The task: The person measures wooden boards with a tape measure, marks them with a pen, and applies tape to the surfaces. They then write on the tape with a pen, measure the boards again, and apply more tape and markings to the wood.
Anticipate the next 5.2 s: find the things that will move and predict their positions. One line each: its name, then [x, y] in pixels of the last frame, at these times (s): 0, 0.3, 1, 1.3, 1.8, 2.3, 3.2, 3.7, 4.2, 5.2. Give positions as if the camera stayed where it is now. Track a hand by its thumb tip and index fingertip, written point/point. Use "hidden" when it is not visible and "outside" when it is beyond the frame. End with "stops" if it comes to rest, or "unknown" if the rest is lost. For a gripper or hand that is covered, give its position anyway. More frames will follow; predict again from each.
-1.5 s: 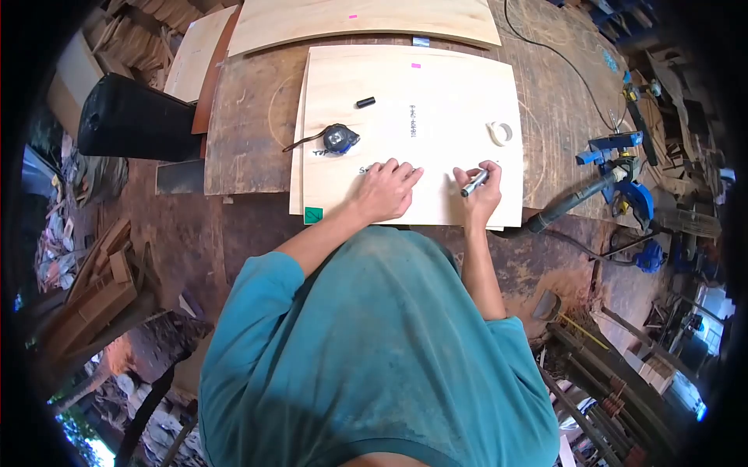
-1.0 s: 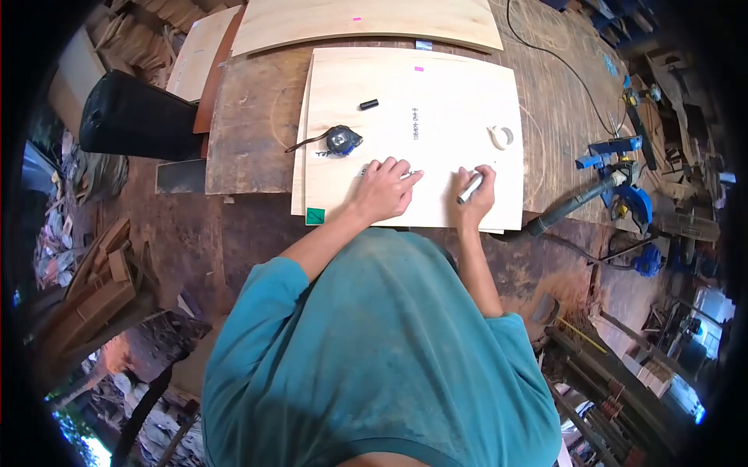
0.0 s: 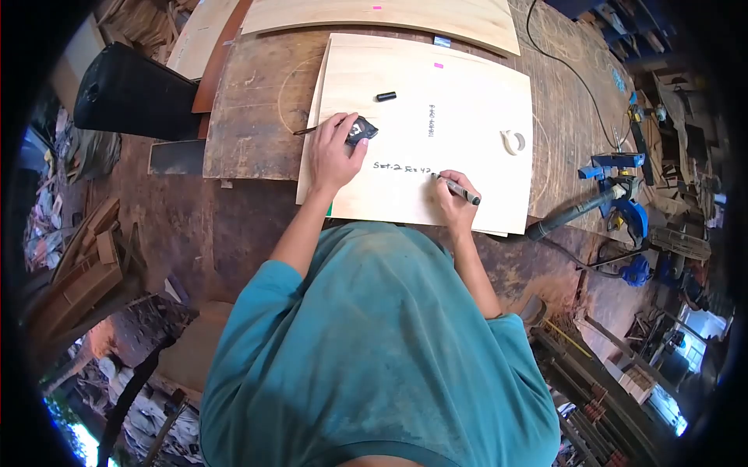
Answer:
black and silver marker pen: [460, 191] [470, 190] [462, 189] [469, 191] [462, 193] [499, 200] [520, 182] [563, 182] [534, 168] [500, 221]
roll of white masking tape: [513, 141] [513, 141] [513, 141] [513, 141] [513, 141] [513, 141] [513, 141] [513, 141] [514, 142] [463, 193]
right hand: [441, 181]/[442, 176] [450, 179]/[450, 175] [445, 176]/[447, 174] [452, 177]/[453, 175] [448, 181]/[448, 177] [492, 182]/[489, 178] [513, 166]/[507, 162] [560, 166]/[550, 158] [531, 163]/[540, 148] [471, 215]/[489, 195]

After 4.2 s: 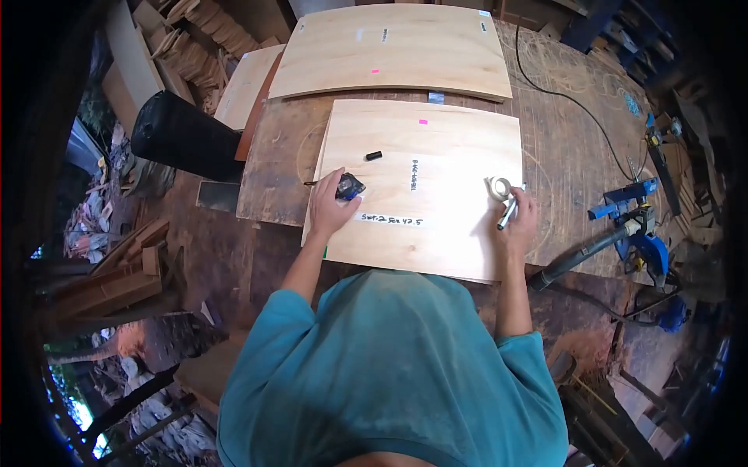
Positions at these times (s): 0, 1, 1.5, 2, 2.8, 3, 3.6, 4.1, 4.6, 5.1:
black and silver marker pen: [510, 211] [451, 263] [432, 257] [425, 227] [403, 180] [412, 179] [487, 161] [490, 162] [516, 123] [560, 113]
black and blue tape measure: [348, 187] [341, 185] [341, 185] [340, 186] [341, 161] [344, 158] [352, 151] [352, 151] [352, 151] [432, 107]
roll of white masking tape: [499, 188] [431, 239] [412, 240] [410, 205] [407, 162] [409, 160] [418, 158] [426, 156] [497, 111] [546, 100]
black marker cap: [373, 155] [373, 155] [373, 155] [373, 155] [373, 155] [375, 154] [441, 163] [461, 157] [502, 100] [565, 106]
left hand: [358, 198]/[344, 169] [426, 258]/[435, 224] [397, 229]/[414, 227] [349, 197]/[342, 165] [352, 166]/[352, 150] [373, 155]/[371, 140] [444, 158]/[446, 151] [443, 171]/[438, 134] [413, 154]/[403, 115] [433, 119]/[431, 99]
right hand: [507, 206]/[514, 190] [423, 258]/[441, 239] [403, 257]/[420, 237] [399, 222]/[414, 205] [410, 176]/[403, 161] [415, 173]/[411, 160] [474, 156]/[465, 154] [477, 157]/[470, 155] [507, 121]/[507, 108] [557, 115]/[560, 102]

